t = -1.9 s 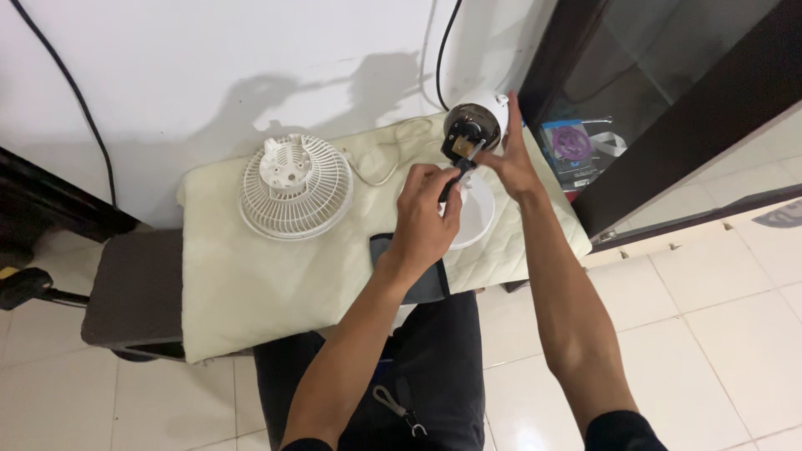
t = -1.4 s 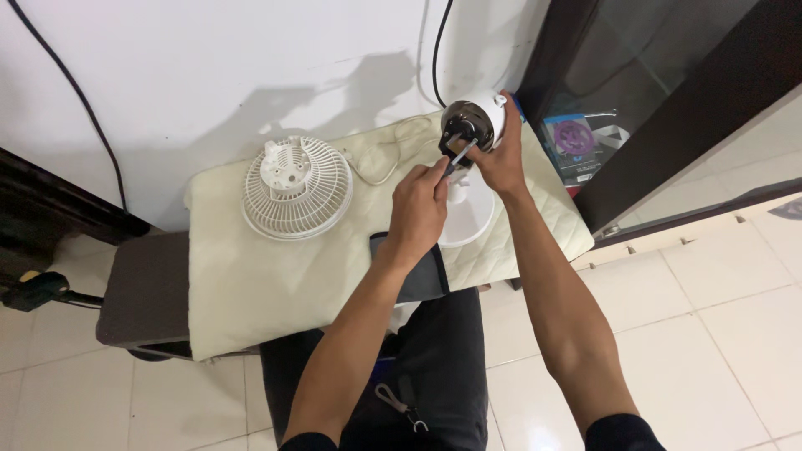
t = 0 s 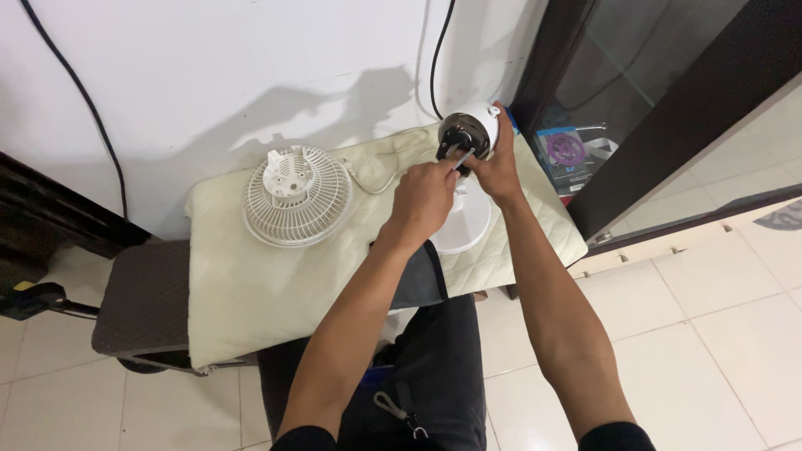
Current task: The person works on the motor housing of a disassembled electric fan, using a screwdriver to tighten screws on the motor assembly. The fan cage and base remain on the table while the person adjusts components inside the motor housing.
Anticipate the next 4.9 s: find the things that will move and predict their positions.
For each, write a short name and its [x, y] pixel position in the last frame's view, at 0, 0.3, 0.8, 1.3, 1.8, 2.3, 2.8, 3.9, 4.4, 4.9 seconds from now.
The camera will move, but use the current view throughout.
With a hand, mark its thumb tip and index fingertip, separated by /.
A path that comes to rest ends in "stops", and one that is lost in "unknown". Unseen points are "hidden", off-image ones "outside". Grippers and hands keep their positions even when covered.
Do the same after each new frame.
black-handled screwdriver: [452, 168] [453, 168] [452, 168] [452, 168] [447, 168] [455, 167] [461, 167] [445, 157] [487, 165] [496, 171]
left hand: [455, 173]/[458, 161] [462, 171]/[464, 153] [460, 171]/[461, 157] [457, 173]/[463, 160] [451, 165]/[449, 146] [463, 172]/[454, 176] [470, 170]/[456, 179] [444, 172]/[448, 157] [426, 137]/[476, 96] [467, 154]/[496, 118]
right hand: [456, 157]/[496, 105] [461, 157]/[498, 104] [458, 157]/[498, 105] [457, 159]/[499, 107] [461, 157]/[503, 111] [460, 154]/[500, 114] [462, 154]/[502, 114] [447, 183]/[448, 178] [494, 189]/[489, 170] [508, 194]/[503, 175]

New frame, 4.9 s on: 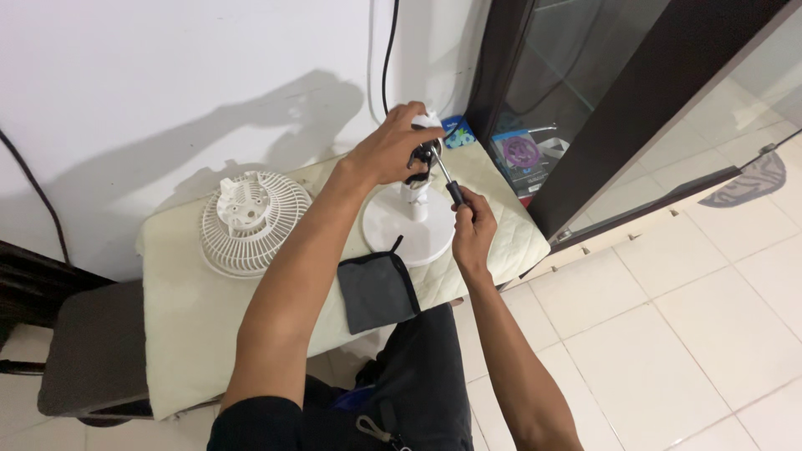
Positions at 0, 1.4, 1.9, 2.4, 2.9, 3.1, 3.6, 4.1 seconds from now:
black-handled screwdriver: [451, 185] [462, 169] [461, 165] [464, 166] [460, 161] stops
left hand: [421, 171]/[444, 135] [424, 165]/[429, 117] [424, 163]/[431, 120] stops
right hand: [464, 206]/[458, 188] [473, 185]/[471, 166] [468, 178]/[470, 163] [465, 177]/[475, 164] [459, 164]/[468, 163] [458, 172]/[473, 160] [457, 173]/[469, 158] [457, 162]/[467, 160]

